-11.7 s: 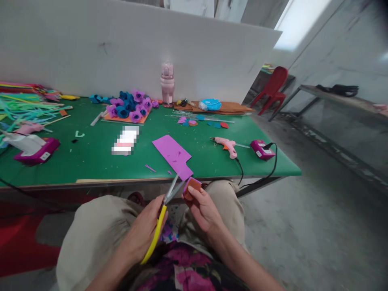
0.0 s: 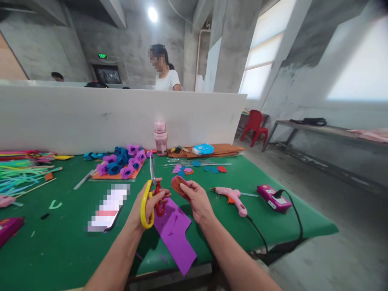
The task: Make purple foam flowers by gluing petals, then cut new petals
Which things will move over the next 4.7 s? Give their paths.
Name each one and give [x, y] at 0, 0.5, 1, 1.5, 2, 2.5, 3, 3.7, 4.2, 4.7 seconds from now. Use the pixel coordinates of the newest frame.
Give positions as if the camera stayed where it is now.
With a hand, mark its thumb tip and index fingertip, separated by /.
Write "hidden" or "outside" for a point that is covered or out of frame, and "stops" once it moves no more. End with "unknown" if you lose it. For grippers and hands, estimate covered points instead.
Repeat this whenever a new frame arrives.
yellow and red handled scissors: [152, 192] [148, 192] [151, 195] [153, 191] [153, 191] [155, 191] [148, 192] [138, 182] [158, 169] [151, 185]
brown petal template: [178, 185] [167, 196] [173, 195] [169, 192] [168, 192] [169, 191] [190, 178] [198, 176] [195, 176] [187, 188]
purple foam petal: hidden hidden hidden hidden hidden hidden [165, 187] [162, 176] stops
left hand: [166, 189]/[160, 179] [163, 193]/[158, 180] [166, 199]/[163, 183] [168, 198]/[162, 183] [167, 198]/[161, 183] [168, 197]/[162, 183] [163, 195]/[156, 182] [150, 184]/[145, 173] [162, 173]/[161, 166] unknown
right hand: [181, 185]/[183, 186] [179, 183]/[171, 195] [173, 192]/[176, 196] [178, 187]/[175, 193] [178, 187]/[178, 190] [176, 195]/[173, 197] [193, 182]/[193, 184] [201, 179]/[201, 181] [199, 180]/[198, 182] [192, 190]/[191, 193]

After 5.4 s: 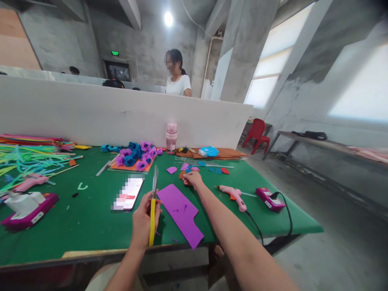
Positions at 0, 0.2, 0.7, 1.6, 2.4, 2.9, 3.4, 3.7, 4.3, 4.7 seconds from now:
yellow and red handled scissors: [153, 204] [153, 202] [150, 201] [145, 201] [149, 205] [152, 209] [155, 210] [154, 208] [151, 206] [151, 205]
purple foam sheet: [181, 212] [181, 212] [182, 213] [185, 200] stops
brown petal template: [182, 175] [180, 171] [180, 171] [180, 171] [180, 171] [180, 171] [181, 170] [182, 168] [186, 216] [187, 219]
left hand: [162, 204]/[156, 191] [161, 205]/[156, 191] [159, 203]/[155, 189] [153, 203]/[150, 189] [162, 203]/[156, 192] [161, 207]/[158, 196] stops
right hand: [183, 171]/[183, 171] [183, 178]/[185, 179] [191, 201]/[191, 203] [195, 191]/[193, 188] [196, 167]/[195, 170] [175, 165]/[177, 163] unknown

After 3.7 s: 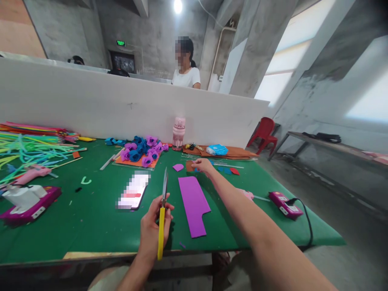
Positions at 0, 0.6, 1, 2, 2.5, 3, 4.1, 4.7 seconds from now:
yellow and red handled scissors: [162, 210] [159, 207] [159, 207] [207, 242] [206, 240] outside [187, 165] [174, 160]
purple foam sheet: [194, 204] [194, 204] [194, 204] [194, 204] [194, 204] [206, 227] [213, 195] [230, 197]
brown petal template: [190, 167] [196, 220] [197, 223] hidden hidden [224, 270] [232, 213] [237, 215]
left hand: [171, 210]/[168, 196] [170, 209]/[166, 194] [170, 209]/[166, 194] [195, 239]/[210, 228] [196, 235]/[211, 229] outside/[235, 285] [184, 167]/[184, 162] [184, 164]/[179, 155]
right hand: [191, 165]/[192, 167] [198, 217]/[202, 221] [200, 221]/[205, 221] [223, 250]/[216, 250] [221, 278]/[211, 275] [226, 275]/[215, 278] [231, 213]/[229, 203] [226, 177]/[220, 181]

